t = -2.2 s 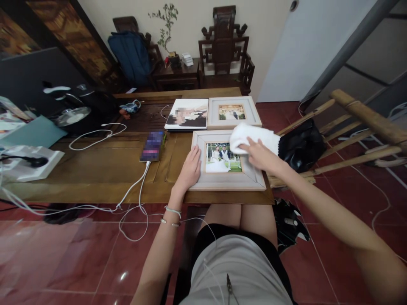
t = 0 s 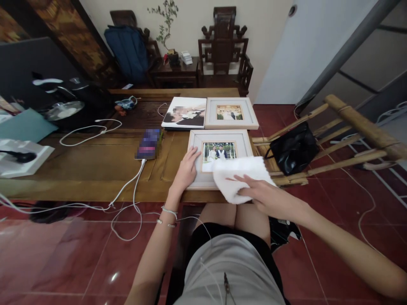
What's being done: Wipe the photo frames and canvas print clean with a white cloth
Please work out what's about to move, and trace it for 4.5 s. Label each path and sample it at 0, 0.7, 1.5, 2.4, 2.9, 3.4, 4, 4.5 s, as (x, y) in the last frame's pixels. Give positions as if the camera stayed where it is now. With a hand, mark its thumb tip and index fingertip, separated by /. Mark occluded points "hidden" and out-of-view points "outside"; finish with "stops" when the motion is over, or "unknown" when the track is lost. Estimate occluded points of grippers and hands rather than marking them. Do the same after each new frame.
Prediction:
white cloth: (242, 177) (238, 153) (235, 129) (234, 129) (238, 173) (234, 136) (239, 175) (231, 135)
right hand: (258, 195)/(231, 194) (242, 170)/(223, 169) (230, 144)/(219, 139) (229, 143)/(219, 136) (239, 190)/(220, 186) (231, 151)/(219, 146) (240, 193)/(220, 190) (228, 151)/(217, 145)

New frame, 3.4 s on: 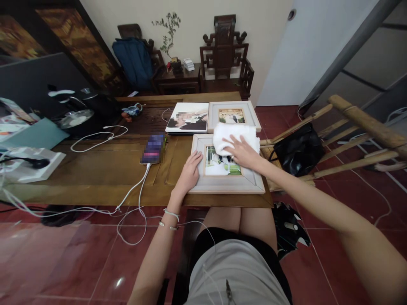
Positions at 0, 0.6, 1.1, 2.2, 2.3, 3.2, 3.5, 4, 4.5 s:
white cloth: (236, 139) (242, 179) (233, 139) (228, 134) (228, 134) (216, 140) (219, 169) (250, 143) (215, 134)
left hand: (195, 166)/(205, 155) (195, 166)/(206, 155) (196, 165)/(205, 155) (198, 163)/(205, 155) (197, 164)/(204, 155) (194, 161)/(195, 146) (191, 161)/(197, 147) (202, 163)/(205, 155) (198, 165)/(208, 157)
right hand: (234, 155)/(222, 150) (243, 197)/(223, 193) (230, 154)/(219, 149) (225, 149)/(213, 144) (224, 148)/(211, 144) (202, 155)/(199, 154) (211, 189)/(201, 187) (263, 161)/(240, 158) (213, 147)/(206, 148)

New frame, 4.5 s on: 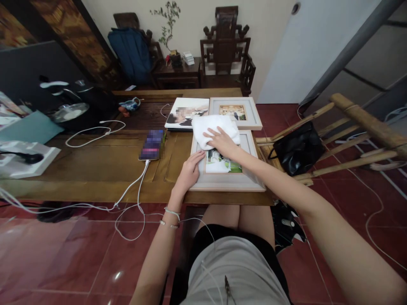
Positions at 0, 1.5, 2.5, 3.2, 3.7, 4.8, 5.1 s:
white cloth: (216, 131) (246, 178) (243, 180) (234, 134) (230, 180) (253, 167) (243, 128)
right hand: (213, 144)/(207, 146) (244, 200)/(225, 191) (242, 196)/(224, 194) (232, 149)/(220, 146) (233, 196)/(214, 194) (255, 183)/(236, 180) (243, 142)/(228, 138)

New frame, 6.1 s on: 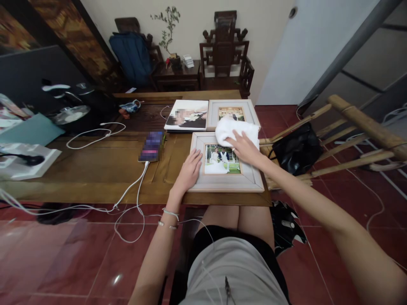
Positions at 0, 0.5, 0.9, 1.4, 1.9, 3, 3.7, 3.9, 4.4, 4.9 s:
white cloth: (237, 133) (221, 132) (243, 164) (237, 139) (240, 176) (236, 182) (238, 154) (235, 184) (233, 130) (229, 179)
right hand: (235, 147)/(224, 140) (222, 146)/(210, 144) (245, 181)/(228, 179) (236, 152)/(222, 145) (241, 192)/(223, 190) (237, 200)/(218, 197) (234, 170)/(220, 168) (237, 201)/(220, 200) (228, 145)/(216, 139) (228, 196)/(211, 195)

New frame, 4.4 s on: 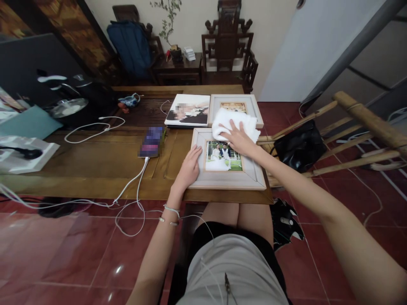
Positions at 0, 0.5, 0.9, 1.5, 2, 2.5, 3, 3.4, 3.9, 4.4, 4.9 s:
white cloth: (235, 126) (231, 176) (220, 143) (241, 142) (240, 154) (238, 142) (239, 160) (241, 129) (237, 178) (241, 129) (238, 181)
left hand: (197, 160)/(205, 149) (199, 156)/(204, 149) (194, 155)/(196, 142) (196, 159)/(203, 147) stops
right hand: (230, 141)/(217, 136) (229, 193)/(211, 192) (209, 158)/(201, 156) (238, 157)/(228, 155) (239, 170)/(224, 167) (236, 158)/(223, 155) (237, 175)/(221, 170) (238, 144)/(226, 140) (238, 195)/(218, 188) (235, 143)/(224, 138) (240, 199)/(220, 195)

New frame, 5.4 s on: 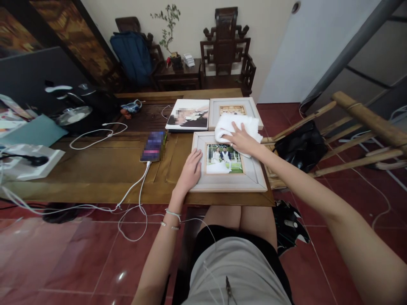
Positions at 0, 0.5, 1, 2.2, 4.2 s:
white cloth: (238, 130) (237, 190) (236, 131) (221, 153) (258, 184)
wooden frame with green garden wedding photo: (226, 161) (226, 161) (226, 161) (226, 161) (239, 113)
left hand: (200, 163)/(205, 153) (200, 162)/(205, 153) (200, 162)/(205, 153) (198, 159)/(197, 144) unknown
right hand: (231, 142)/(220, 137) (241, 206)/(219, 205) (229, 143)/(218, 139) (213, 167)/(202, 166) (283, 128)/(277, 123)

